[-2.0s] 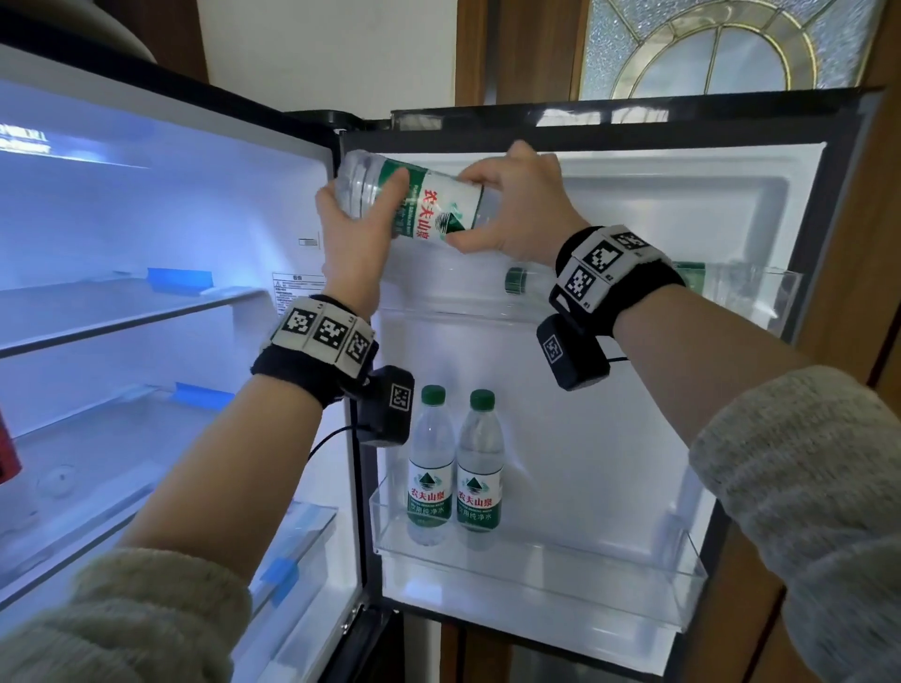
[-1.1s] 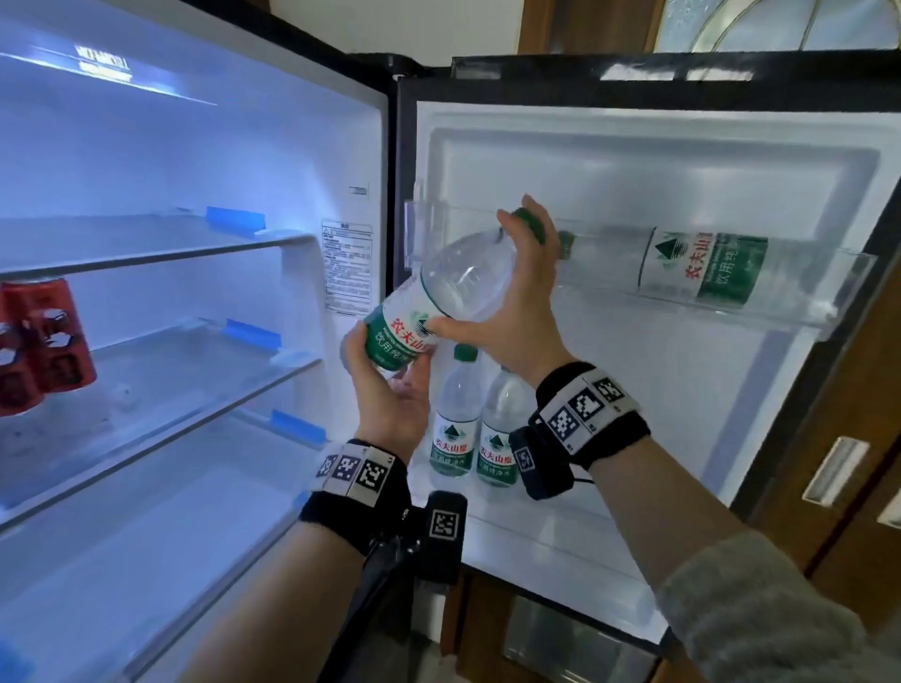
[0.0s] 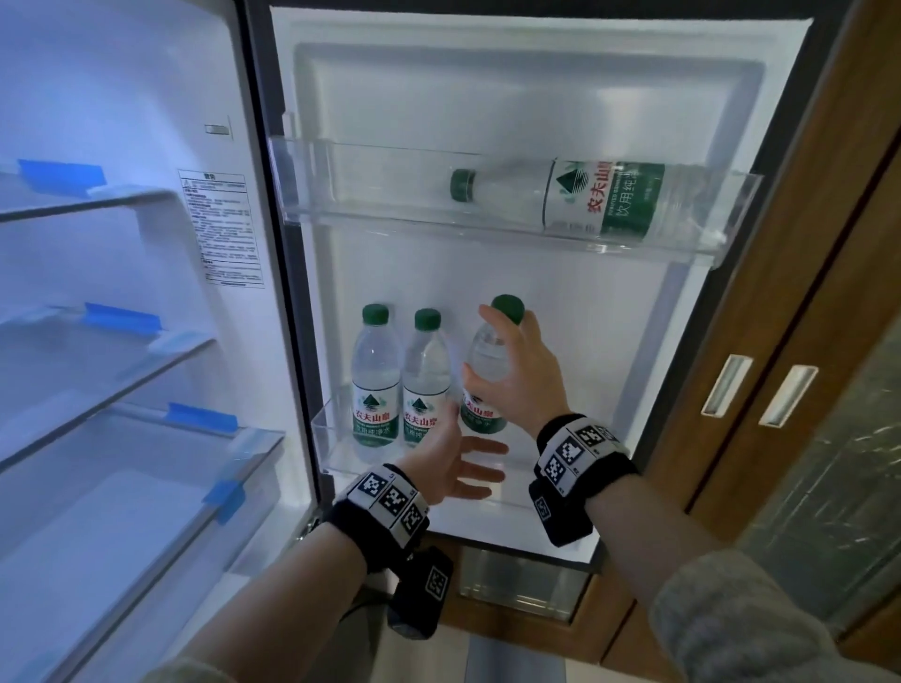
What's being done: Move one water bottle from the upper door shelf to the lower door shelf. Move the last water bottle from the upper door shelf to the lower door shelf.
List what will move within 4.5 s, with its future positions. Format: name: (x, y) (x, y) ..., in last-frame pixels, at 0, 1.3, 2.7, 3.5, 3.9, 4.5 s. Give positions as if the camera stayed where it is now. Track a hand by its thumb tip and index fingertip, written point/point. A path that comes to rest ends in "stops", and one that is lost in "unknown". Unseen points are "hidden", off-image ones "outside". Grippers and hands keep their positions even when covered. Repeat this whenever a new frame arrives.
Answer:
clear water bottle with green cap: (491, 373) (480, 390) stops
clear water bottle with green cap: (580, 196) (580, 196) (580, 196) (580, 196) (580, 196) (522, 169)
left hand: (454, 390)/(502, 438) (454, 399)/(484, 436) (454, 266)/(471, 278) (416, 91)/(437, 90) (481, 147)/(468, 157) (483, 152)/(469, 164)
right hand: (463, 363)/(478, 306) (455, 412)/(484, 401) (472, 319)/(489, 326) (473, 162)/(498, 162) (488, 218)/(495, 191) (491, 208)/(503, 205)

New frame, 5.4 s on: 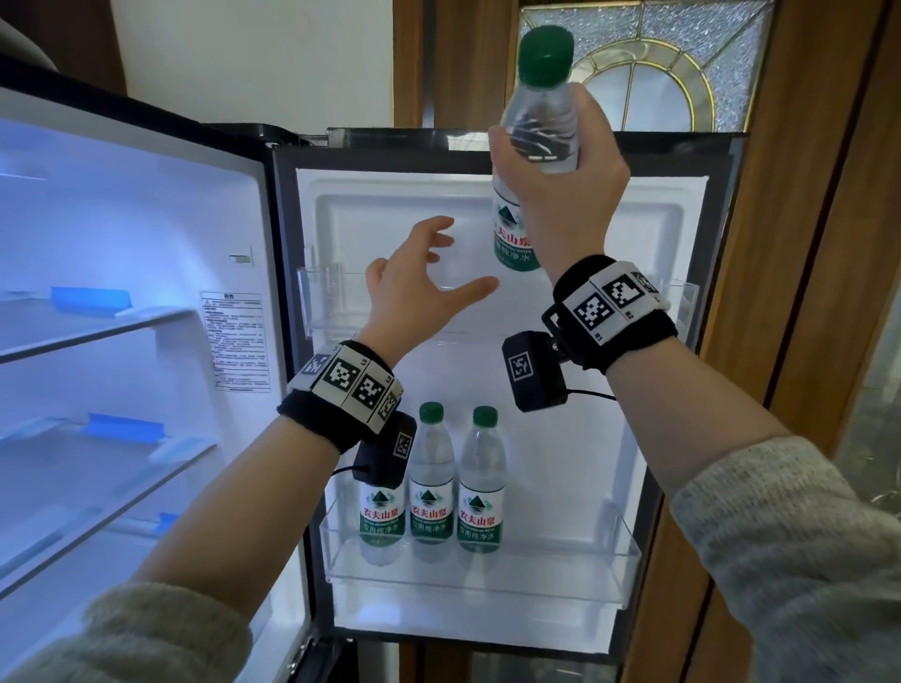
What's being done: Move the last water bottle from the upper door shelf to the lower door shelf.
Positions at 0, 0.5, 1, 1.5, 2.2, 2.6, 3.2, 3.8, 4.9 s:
clear water bottle with green cap: (532, 162) (512, 151) (486, 366) (554, 450) (558, 487) (545, 492) (544, 489) (543, 487) (545, 505)
refrigerator door: (490, 394) (490, 394) (490, 394) (490, 394) (490, 394) (490, 394) (490, 394) (490, 394) (525, 391)
left hand: (499, 276)/(452, 224) (512, 262)/(459, 210) (523, 431)/(476, 381) (583, 497)/(547, 442) (571, 517)/(539, 468) (542, 523)/(523, 526) (534, 527)/(506, 551) (517, 529)/(504, 551) (533, 538)/(519, 563)
right hand: (501, 125)/(535, 120) (507, 66)/(514, 88) (455, 311)/(461, 305) (525, 432)/(533, 409) (536, 457)/(541, 445) (526, 457)/(530, 449) (523, 526)/(530, 504) (518, 538)/(532, 500) (522, 548)/(542, 504)

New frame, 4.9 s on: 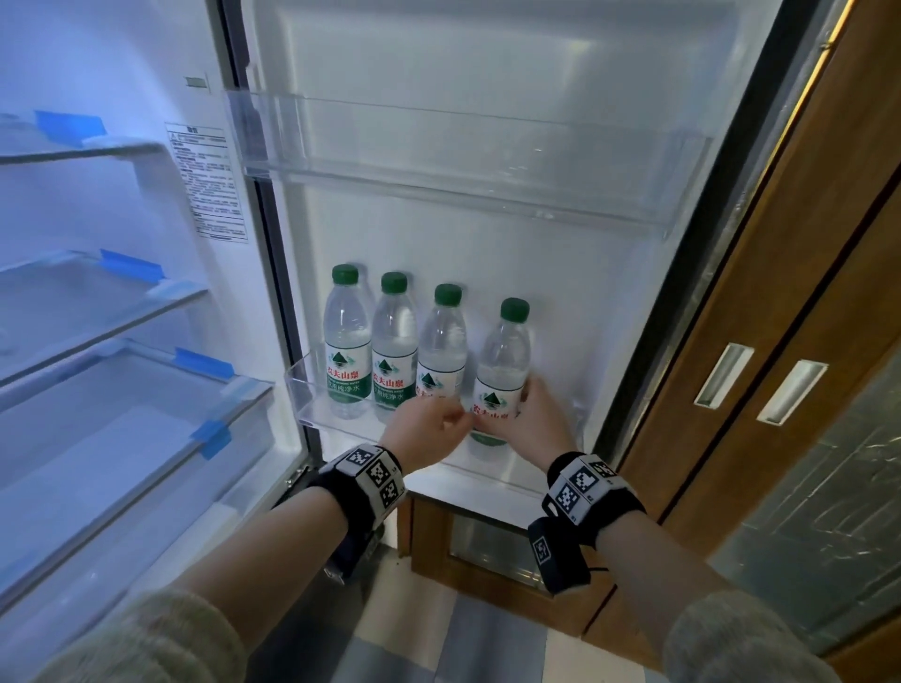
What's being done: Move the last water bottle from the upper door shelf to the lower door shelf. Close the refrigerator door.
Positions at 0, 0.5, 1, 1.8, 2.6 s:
refrigerator door: (462, 253) (468, 282) (370, 474) outside outside
left hand: (480, 412)/(465, 432) (476, 449)/(471, 448) (427, 603)/(431, 570) outside outside
right hand: (467, 419)/(499, 384) (502, 416)/(513, 387) (448, 575)/(423, 538) outside outside

